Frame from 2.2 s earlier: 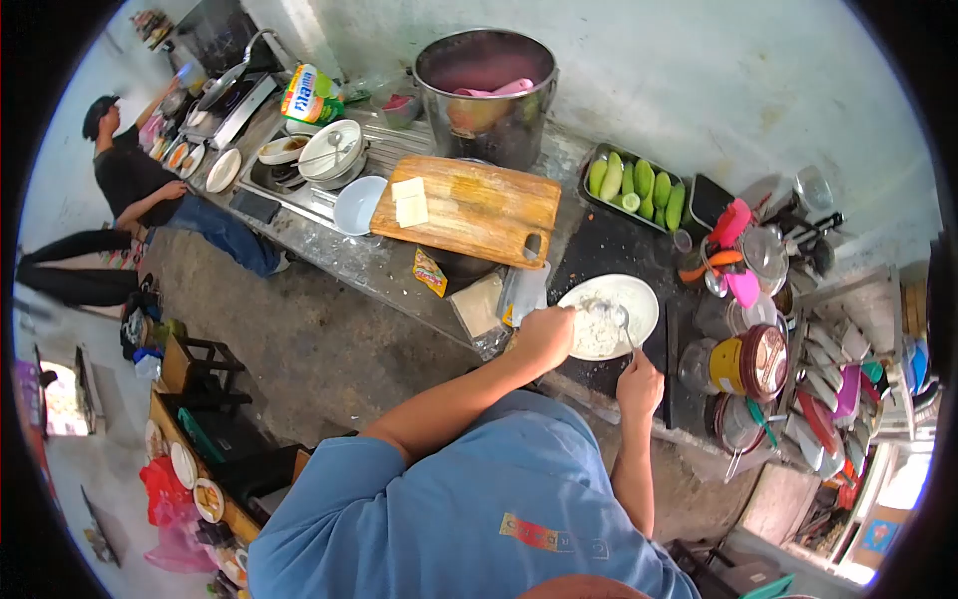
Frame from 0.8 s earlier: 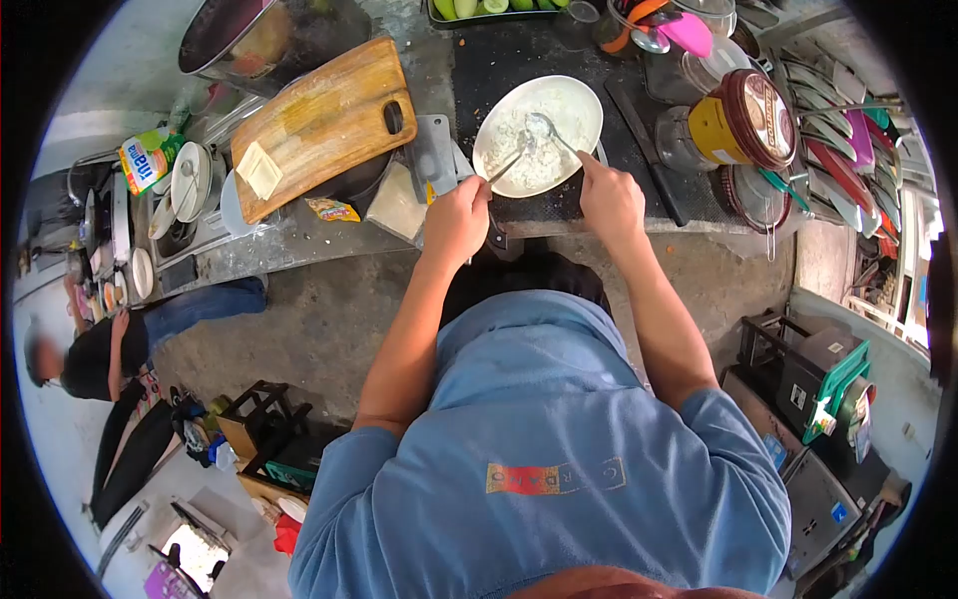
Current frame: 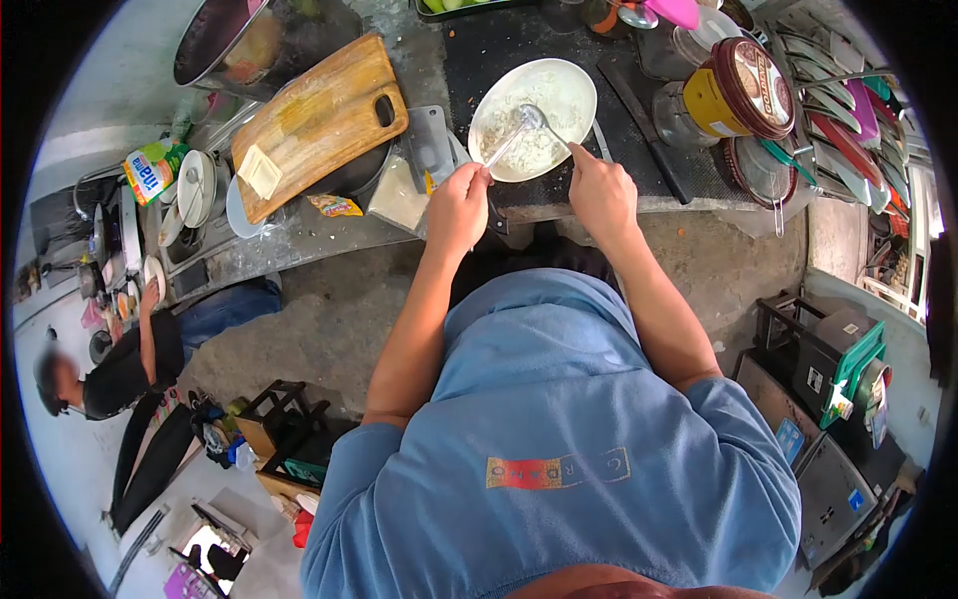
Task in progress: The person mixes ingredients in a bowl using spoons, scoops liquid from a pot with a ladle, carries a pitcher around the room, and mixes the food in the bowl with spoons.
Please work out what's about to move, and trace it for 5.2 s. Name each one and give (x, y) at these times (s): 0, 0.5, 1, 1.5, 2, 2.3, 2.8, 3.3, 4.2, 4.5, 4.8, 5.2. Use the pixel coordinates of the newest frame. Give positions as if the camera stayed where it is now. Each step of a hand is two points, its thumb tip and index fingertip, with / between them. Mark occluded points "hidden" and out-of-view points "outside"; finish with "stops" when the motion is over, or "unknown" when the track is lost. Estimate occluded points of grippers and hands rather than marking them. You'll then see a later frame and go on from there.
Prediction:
metal spoon: (503, 147) (489, 164) (491, 147) (492, 170) (506, 147) (490, 159) (522, 152) (517, 159) (478, 151) (482, 144) (471, 150) (479, 151)
metal spoon: (551, 130) (583, 103) (559, 117) (587, 108) (571, 130) (560, 134) (583, 106) (597, 100) (562, 116) (544, 125) (539, 131) (563, 84)
left hand: (484, 170)/(486, 179) (472, 182)/(473, 188) (466, 171)/(472, 181) (470, 184)/(471, 194) (485, 168)/(490, 180) (468, 177)/(466, 187) (503, 165)/(503, 172) (493, 168)/(491, 175) (456, 167)/(459, 176) (463, 166)/(468, 174) (452, 167)/(452, 173) (459, 166)/(459, 172)
right hand: (583, 168)/(578, 152) (618, 142)/(609, 128) (608, 136)/(592, 123) (628, 138)/(614, 120) (614, 159)/(602, 146) (604, 162)/(585, 144) (631, 123)/(610, 113) (639, 116)/(624, 108) (600, 129)/(590, 122) (591, 142)/(579, 131) (585, 156)/(568, 140) (605, 102)/(588, 91)

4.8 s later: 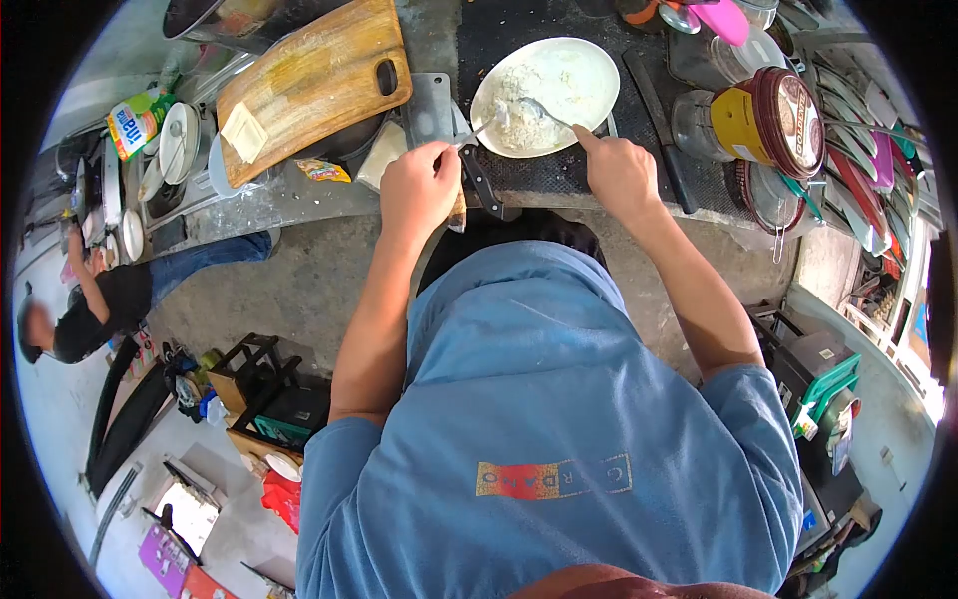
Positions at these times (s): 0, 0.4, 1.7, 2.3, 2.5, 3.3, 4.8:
metal spoon: (552, 118) (587, 74) (576, 70) (565, 98) (576, 65) (581, 86) (580, 106)
left hand: (454, 148)/(453, 153) (462, 147)/(461, 152) (458, 145)/(456, 152) (460, 151)/(456, 154) (455, 158)/(449, 165) (470, 142)/(466, 156) (471, 149)/(477, 158)
right hand: (597, 153)/(582, 133) (629, 101)/(613, 85) (627, 99)/(604, 79) (618, 129)/(593, 107) (629, 95)/(606, 75) (629, 121)/(609, 99) (622, 138)/(611, 129)

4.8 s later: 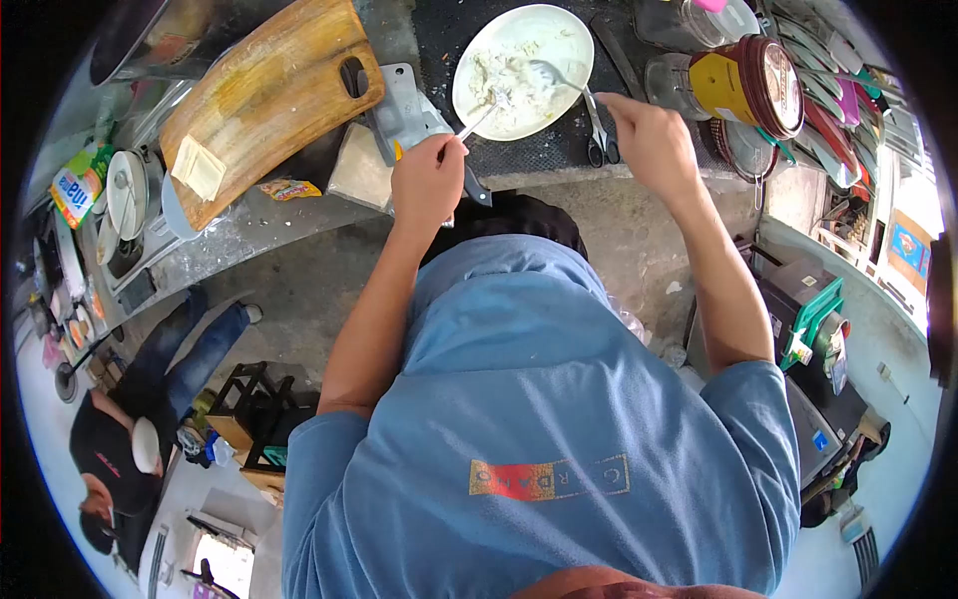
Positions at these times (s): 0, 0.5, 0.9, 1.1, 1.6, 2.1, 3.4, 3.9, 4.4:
metal spoon: (474, 123) (488, 114) (485, 110) (489, 108) (479, 83) (465, 104) (483, 83) (464, 102) (475, 87)
metal spoon: (567, 84) (545, 89) (561, 91) (548, 93) (581, 80) (546, 89) (551, 95) (582, 61) (557, 69)
left hand: (456, 142)/(461, 150) (462, 130)/(457, 138) (464, 129)/(461, 135) (469, 124)/(465, 130) (459, 104)/(455, 113) (454, 119)/(445, 129) (464, 111)/(453, 118) (448, 116)/(437, 134) (454, 106)/(451, 124)
right hand: (615, 115)/(601, 105) (589, 127)/(567, 101) (600, 133)/(588, 112) (590, 131)/(572, 108) (619, 118)/(606, 103) (573, 124)/(570, 113) (567, 145)/(564, 121) (612, 99)/(603, 81) (603, 107)/(589, 85)

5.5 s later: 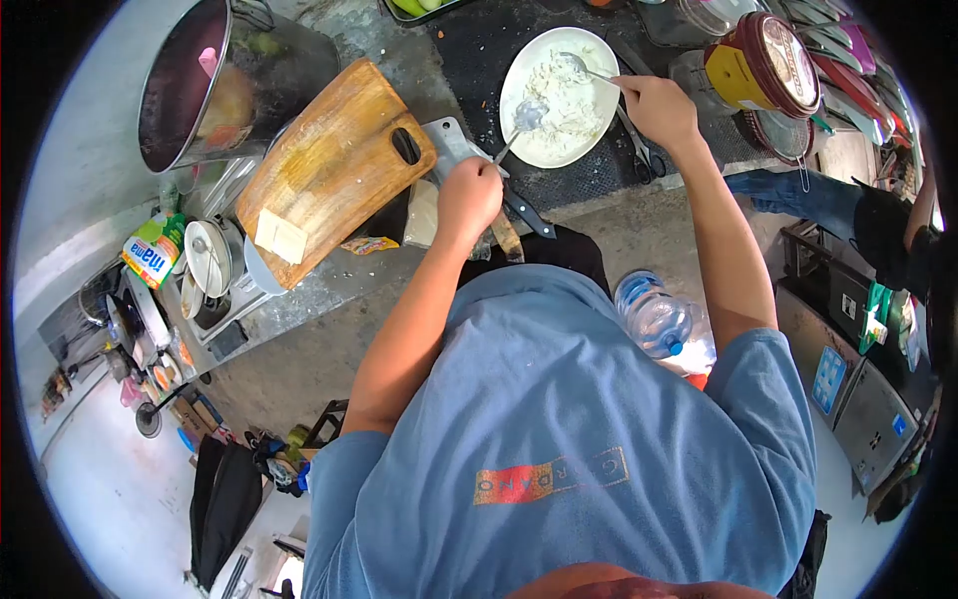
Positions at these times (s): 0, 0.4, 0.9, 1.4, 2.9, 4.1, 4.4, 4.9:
metal spoon: (512, 139) (523, 149) (519, 150) (500, 125) (492, 158) (474, 170) (474, 170) (495, 154)
metal spoon: (593, 73) (591, 88) (578, 124) (597, 79) (594, 132) stops
pink plastic ladle: (208, 63) (208, 63) (208, 63) (208, 63) (208, 63) (156, 90) outside (630, 51)
left hand: (492, 168)/(496, 182) (493, 160)/(490, 171) (502, 163)/(501, 177) (492, 151)/(478, 164) (505, 189)/(488, 185) (438, 262)/(433, 208) (461, 239)/(453, 197) (492, 184)/(477, 169)
right hand: (626, 87)/(615, 79) (631, 97)/(619, 89) (625, 149)/(605, 134) (643, 111)/(624, 91) (326, 22)/outside (180, 57)/(191, 36) (152, 21)/outside (669, 186)/(696, 169)

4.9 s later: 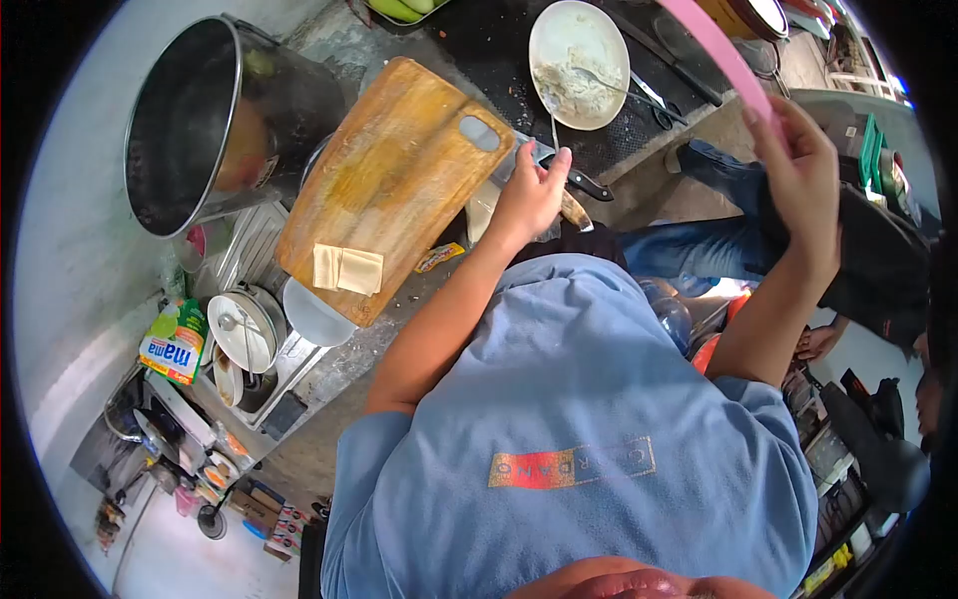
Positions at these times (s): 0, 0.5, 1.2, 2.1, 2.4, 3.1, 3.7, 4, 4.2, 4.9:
pink plastic ladle: (692, 18) (653, 59) (651, 72) (678, 87) (669, 88) (624, 57) (622, 49) (650, 48) (668, 54) (649, 65)
left hand: (563, 156)/(529, 150) (562, 140)/(543, 133) (566, 137)/(551, 131) (573, 138)/(554, 130) (570, 148)/(552, 132) (574, 151)/(548, 133) stops
right hand: (749, 117)/(753, 101) (695, 160)/(706, 151) (696, 170)/(707, 161) (717, 187)/(728, 179) (711, 186)/(721, 177) (681, 148)/(689, 141) (679, 140)/(687, 132) (700, 146)/(709, 138) (711, 153)/(721, 145) (699, 161)/(708, 151)

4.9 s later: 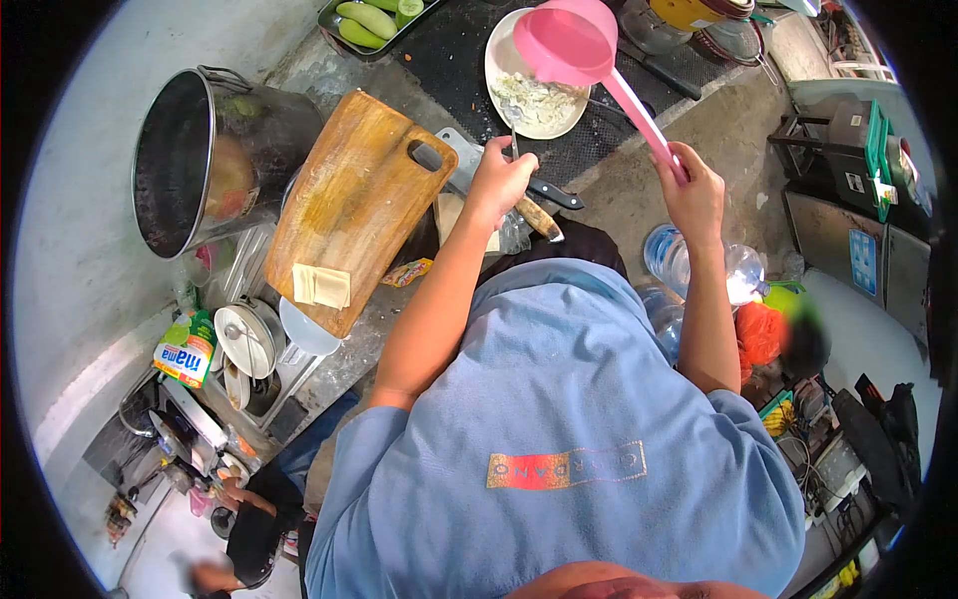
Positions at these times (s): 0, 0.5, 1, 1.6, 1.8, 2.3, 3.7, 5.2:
pink plastic ladle: (596, 63) (601, 61) (609, 74) (584, 65) (607, 71) outside outside hidden
left hand: (532, 164)/(508, 142) (530, 165)/(507, 144) (535, 164)/(513, 146) (531, 166)/(511, 151) (533, 166)/(514, 151) (561, 191)/(515, 172) (445, 531)/(456, 523) (307, 574)/(307, 569)
right hand: (659, 158)/(670, 147) (664, 158)/(674, 147) (671, 174)/(683, 163) (653, 158)/(663, 145) (669, 170)/(681, 159) (631, 103)/(637, 69) (348, 581)/(338, 582) (298, 559)/(296, 555)

